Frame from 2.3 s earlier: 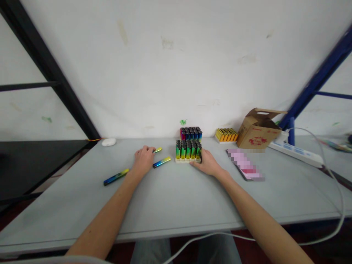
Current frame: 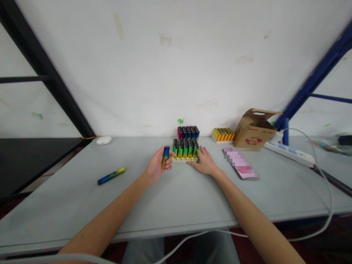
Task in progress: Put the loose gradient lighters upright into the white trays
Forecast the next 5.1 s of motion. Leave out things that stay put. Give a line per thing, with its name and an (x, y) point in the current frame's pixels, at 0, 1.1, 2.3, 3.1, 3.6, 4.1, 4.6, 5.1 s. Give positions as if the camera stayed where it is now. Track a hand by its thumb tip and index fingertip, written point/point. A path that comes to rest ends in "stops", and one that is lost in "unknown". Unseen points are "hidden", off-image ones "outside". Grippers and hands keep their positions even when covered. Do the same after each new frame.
blue-yellow gradient lighter: (166, 157) (163, 157) (169, 153) (173, 153) stops
blue-yellow gradient lighter: (161, 160) (161, 160) (161, 160) (161, 160) (161, 160) (160, 158) (162, 150) (157, 148)
left hand: (167, 146)/(172, 157) (164, 148)/(163, 162) (174, 156)/(173, 152) (174, 156)/(173, 153) (171, 156)/(171, 152) (158, 160)/(158, 158) (166, 152)/(163, 149) (160, 141)/(160, 145)

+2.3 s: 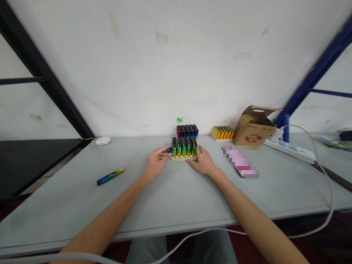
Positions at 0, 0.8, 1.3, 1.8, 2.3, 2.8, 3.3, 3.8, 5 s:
blue-yellow gradient lighter: (161, 158) (161, 158) (161, 158) (159, 157) (161, 149) (156, 147) (156, 151) (158, 154) (158, 155)
left hand: (173, 155)/(172, 151) (173, 155)/(172, 152) (170, 155)/(171, 151) (158, 159)/(157, 157) (165, 151)/(162, 148) (158, 140)/(159, 144) (152, 140)/(160, 150) (159, 143)/(159, 159) (159, 147)/(159, 158)

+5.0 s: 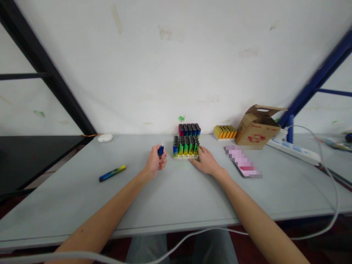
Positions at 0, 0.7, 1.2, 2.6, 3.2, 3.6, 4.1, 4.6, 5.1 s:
blue-yellow gradient lighter: (161, 153) (167, 152) (177, 154) (183, 151) (183, 150) (183, 150) (183, 151) stops
blue-yellow gradient lighter: (113, 173) (113, 173) (113, 173) (113, 174) (154, 160) (156, 160) (165, 158) (170, 159) (170, 158)
left hand: (161, 145)/(161, 157) (166, 147)/(171, 149) (182, 159)/(184, 156) (153, 153)/(146, 150) (158, 161)/(158, 148) (160, 164)/(158, 162) (167, 161)/(168, 158) (174, 162)/(174, 154) (176, 162)/(172, 146)
right hand: (191, 158)/(195, 149) (191, 158)/(195, 145) (190, 152)/(186, 146) (186, 153)/(184, 149) (186, 151)/(183, 146) (188, 149)/(186, 146) (187, 149)/(186, 146) (185, 151)/(182, 144) (181, 160)/(179, 155)

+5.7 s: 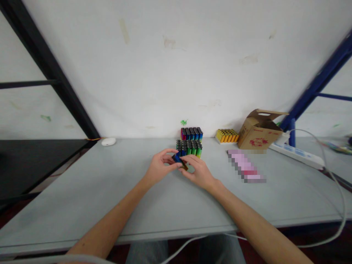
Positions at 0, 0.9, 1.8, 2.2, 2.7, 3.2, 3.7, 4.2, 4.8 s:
blue-yellow gradient lighter: (180, 162) (202, 152) (196, 153) (185, 160) (169, 153) (161, 152) (160, 156) (158, 155) (162, 156)
left hand: (182, 165)/(178, 153) (178, 158)/(176, 162) (181, 162)/(180, 165) (188, 172)/(187, 167) (177, 157)/(176, 154) (168, 149)/(169, 148) (160, 147)/(162, 161) (160, 147)/(159, 159) (160, 148)/(166, 156)
right hand: (181, 170)/(178, 160) (199, 153)/(198, 149) (196, 149)/(193, 150) (185, 163)/(185, 157) (208, 143)/(205, 142) (195, 157)/(195, 150) (195, 157)/(197, 152) stops

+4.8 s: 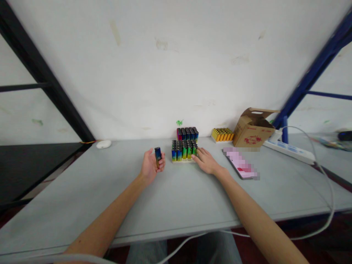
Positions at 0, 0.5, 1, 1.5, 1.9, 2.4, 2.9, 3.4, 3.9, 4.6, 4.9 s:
blue-yellow gradient lighter: (158, 156) (167, 157) (176, 163) (193, 152) (188, 154) (187, 154) stops
left hand: (156, 149)/(162, 157) (172, 156)/(172, 155) (182, 167)/(183, 165) (172, 155)/(172, 156) (165, 154)/(167, 155) (172, 163)/(171, 147) (171, 164)/(172, 160) (172, 165)/(174, 161) (172, 167)/(174, 161) (172, 166)/(174, 163) (173, 166)/(168, 153)
right hand: (192, 156)/(192, 154) (202, 146)/(199, 140) (179, 161)/(176, 155) (192, 150)/(191, 147) (189, 153)/(187, 149) (189, 153)/(186, 150) (188, 153)/(186, 149) (190, 153)/(187, 145) (189, 161)/(191, 152) (191, 160)/(191, 147) (191, 161)/(191, 149)

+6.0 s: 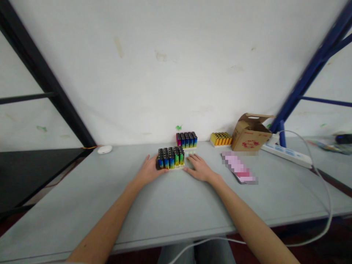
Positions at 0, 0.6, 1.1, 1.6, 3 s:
blue-yellow gradient lighter: (161, 164) (155, 156) (157, 148) (158, 146) (158, 146)
blue-yellow gradient lighter: (167, 164) (160, 155) (162, 148) stops
blue-yellow gradient lighter: (172, 163) (165, 155) (166, 147) stops
white tray of green-yellow lighters: (171, 159) (165, 152) (166, 145) stops
left hand: (168, 169)/(164, 154) (162, 160)/(160, 151) (163, 153)/(160, 147) unknown
right hand: (184, 169)/(187, 158) (185, 169)/(187, 158) (185, 169)/(187, 158) (185, 168)/(187, 158) (187, 159)/(193, 148)

